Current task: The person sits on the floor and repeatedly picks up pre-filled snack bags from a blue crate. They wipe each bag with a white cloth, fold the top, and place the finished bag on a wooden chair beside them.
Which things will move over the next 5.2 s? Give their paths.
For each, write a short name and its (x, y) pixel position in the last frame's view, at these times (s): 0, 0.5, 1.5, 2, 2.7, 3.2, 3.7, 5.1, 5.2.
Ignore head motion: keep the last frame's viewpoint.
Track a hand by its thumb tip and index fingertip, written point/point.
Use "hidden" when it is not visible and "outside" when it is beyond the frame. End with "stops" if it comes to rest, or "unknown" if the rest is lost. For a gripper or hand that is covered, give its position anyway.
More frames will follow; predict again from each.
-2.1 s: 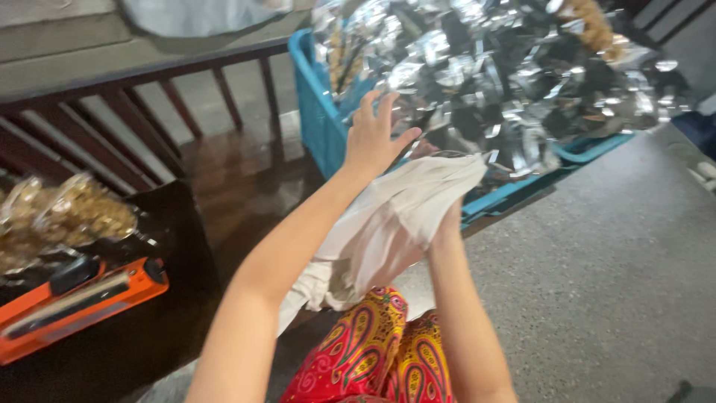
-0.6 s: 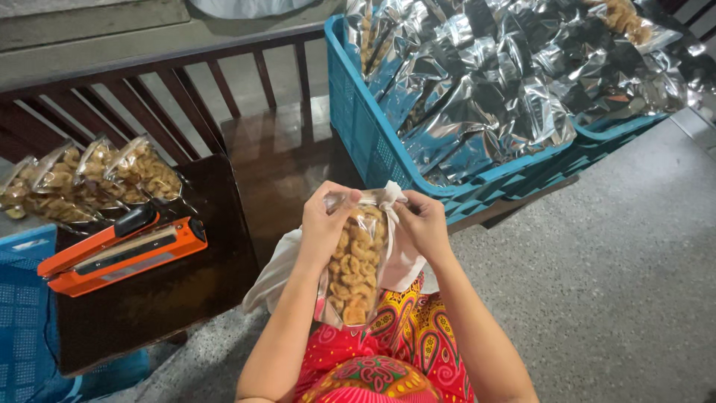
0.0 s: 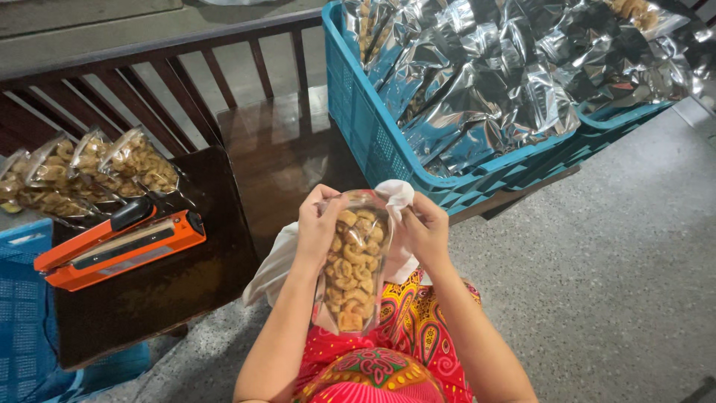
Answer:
white cloth: (398, 244) (392, 264) (389, 265) (385, 270) (382, 268) (386, 268) (384, 273) (365, 228) (366, 228)
clear and foil snack bag: (355, 262) (344, 272) (335, 274) (335, 275) (336, 269) (343, 262) (343, 257) (342, 285) (342, 283)
left hand: (343, 198)/(342, 203) (351, 209)/(347, 212) (333, 204)/(340, 208) (344, 210)/(341, 216) (342, 210)/(343, 212) (351, 213)/(349, 218) (345, 205)/(345, 213) (364, 227)/(363, 249) (359, 227)/(367, 245)
right hand: (398, 205)/(393, 193) (366, 219)/(370, 205) (356, 225)/(344, 207) (350, 222)/(347, 210) (359, 233)/(360, 230) (360, 231)/(353, 229) (369, 246)/(365, 254) (385, 301)/(370, 250) (386, 303)/(372, 252)

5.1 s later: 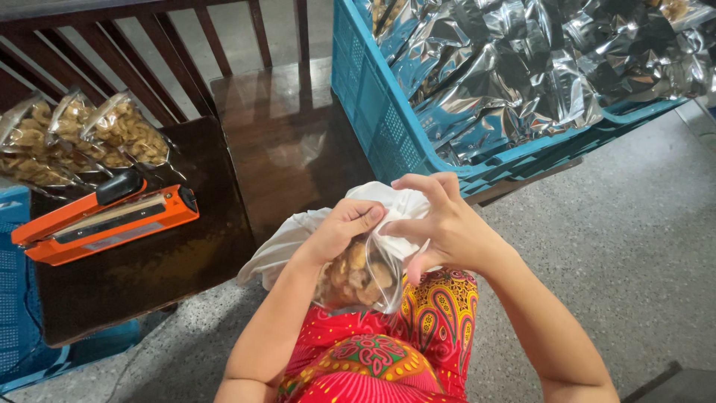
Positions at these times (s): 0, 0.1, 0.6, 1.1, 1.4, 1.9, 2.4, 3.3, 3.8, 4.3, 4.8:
white cloth: (386, 210) (386, 210) (401, 240) (399, 259) (396, 260) (396, 260) (411, 244) (422, 266) stops
clear and foil snack bag: (358, 269) (358, 266) (354, 248) (378, 228) (384, 229) (363, 224) (365, 214) (381, 252) stops
left hand: (382, 209)/(378, 231) (377, 208)/(383, 228) (361, 192)/(366, 212) (369, 200)/(376, 203) (378, 196)/(379, 198) (353, 176)/(355, 182) (328, 178)/(335, 181) (392, 219)/(386, 216) (386, 216)/(379, 214) (392, 222)/(386, 212) (368, 220)/(361, 214)
right hand: (407, 287)/(390, 233) (407, 289)/(392, 236) (418, 293)/(402, 243) (414, 231)/(409, 232) (390, 223)/(388, 216) (410, 248)/(411, 231) (426, 201)/(444, 170) (407, 223)/(407, 212) (403, 221)/(406, 211) (406, 220)/(401, 211) (414, 218)/(406, 210)

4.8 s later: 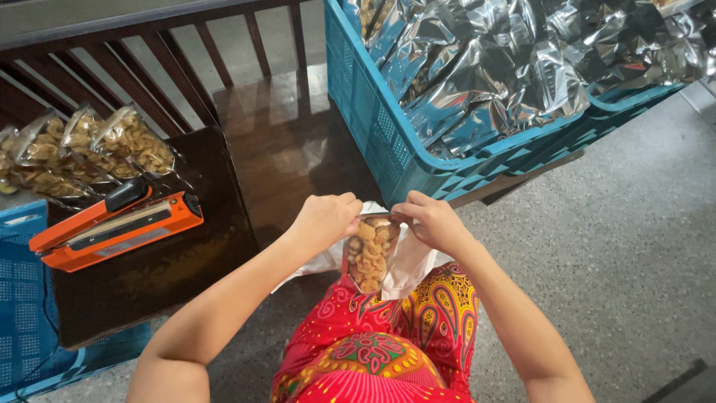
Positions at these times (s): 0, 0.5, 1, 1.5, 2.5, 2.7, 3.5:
white cloth: (407, 263) (407, 263) (407, 263) (407, 263) (367, 223) (356, 216) (334, 239)
clear and foil snack bag: (370, 252) (377, 251) (376, 256) (377, 249) (370, 221) (368, 224) (362, 257)
left hand: (359, 221)/(351, 215) (362, 226)/(356, 221) (366, 225)/(370, 225) (352, 214)/(357, 211) (325, 220)/(371, 219) (325, 242)/(361, 223) (347, 269)/(365, 229)
right hand: (404, 218)/(395, 210) (413, 221)/(408, 215) (400, 230)/(399, 221) (415, 225)/(424, 221) (366, 245)/(362, 236) (344, 234)/(360, 218) (368, 257)/(361, 205)

